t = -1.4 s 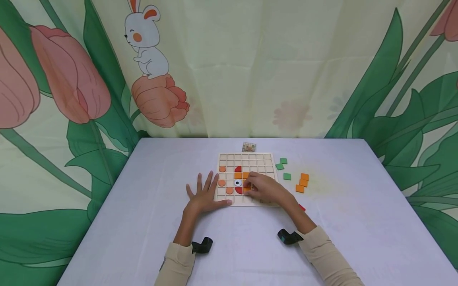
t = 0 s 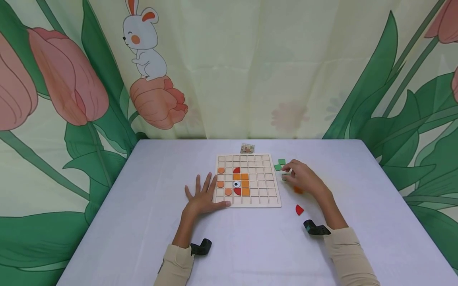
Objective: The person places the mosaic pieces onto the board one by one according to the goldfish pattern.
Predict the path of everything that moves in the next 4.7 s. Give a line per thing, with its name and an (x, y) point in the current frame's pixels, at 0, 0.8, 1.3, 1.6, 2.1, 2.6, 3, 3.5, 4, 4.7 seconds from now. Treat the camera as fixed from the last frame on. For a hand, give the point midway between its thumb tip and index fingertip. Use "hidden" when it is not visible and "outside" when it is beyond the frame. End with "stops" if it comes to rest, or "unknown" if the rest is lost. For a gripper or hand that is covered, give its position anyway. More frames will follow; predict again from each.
orange square tile: hidden (303, 178) (305, 177) (305, 176) (305, 177) (293, 174) (278, 172) (262, 174) (255, 176) (253, 176)
right hand: (286, 175) (303, 177) (306, 179) (307, 179) (307, 179) (296, 175) (280, 175) (264, 176) (256, 178) (254, 178)

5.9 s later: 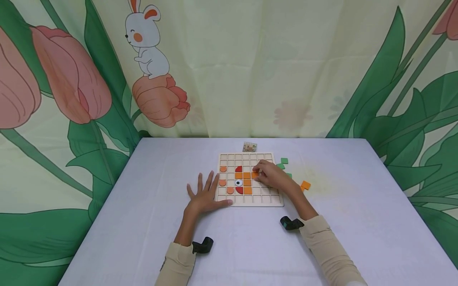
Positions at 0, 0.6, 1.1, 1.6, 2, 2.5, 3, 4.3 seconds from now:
orange square tile: (306, 185) (306, 185) (306, 185) (307, 185) (307, 185) (308, 184) (308, 184) (284, 181)
right hand: (256, 176) (267, 175) (283, 179) (299, 184) (307, 186) (310, 184) (311, 186) (286, 183)

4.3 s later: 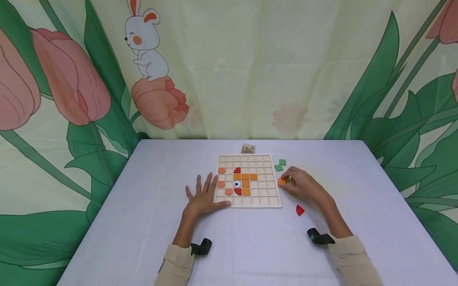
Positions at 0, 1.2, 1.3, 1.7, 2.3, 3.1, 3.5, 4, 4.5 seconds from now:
orange square tile: (282, 182) (255, 183) stops
right hand: (284, 184) (256, 185) (256, 186) (256, 186) (256, 186) (264, 184) (279, 187) (293, 193) (302, 193)

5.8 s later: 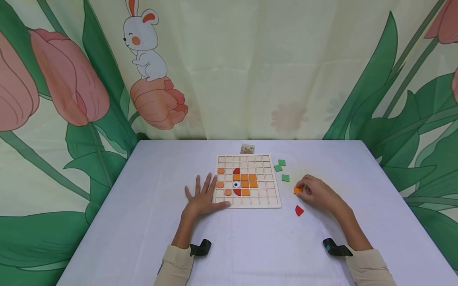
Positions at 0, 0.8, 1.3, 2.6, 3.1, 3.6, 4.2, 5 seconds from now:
orange square tile: (298, 191) (277, 187) (262, 188) (254, 192) stops
right hand: (300, 193) (279, 191) (264, 192) (255, 195) (255, 194) (257, 191) (277, 174) (282, 169)

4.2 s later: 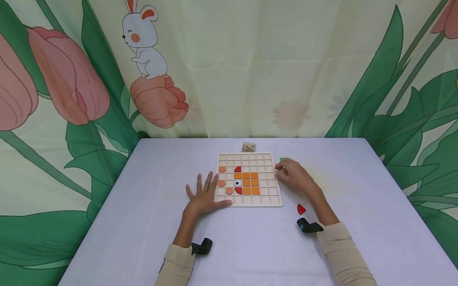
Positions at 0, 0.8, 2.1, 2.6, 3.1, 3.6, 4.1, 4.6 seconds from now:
green square tile: (279, 166) (279, 166) (278, 165) (268, 162) (261, 162) stops
right hand: (278, 173) (283, 167) (282, 167) (271, 164) (264, 163) stops

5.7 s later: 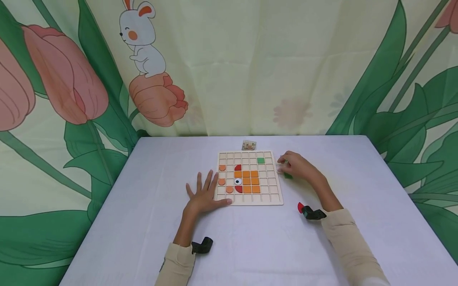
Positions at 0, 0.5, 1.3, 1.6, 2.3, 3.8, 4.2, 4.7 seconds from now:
green square tile: (288, 176) (287, 175) (285, 173) (283, 170) (268, 167) (261, 167) stops
right hand: (281, 168) (290, 177) (288, 175) (285, 172) (269, 168) stops

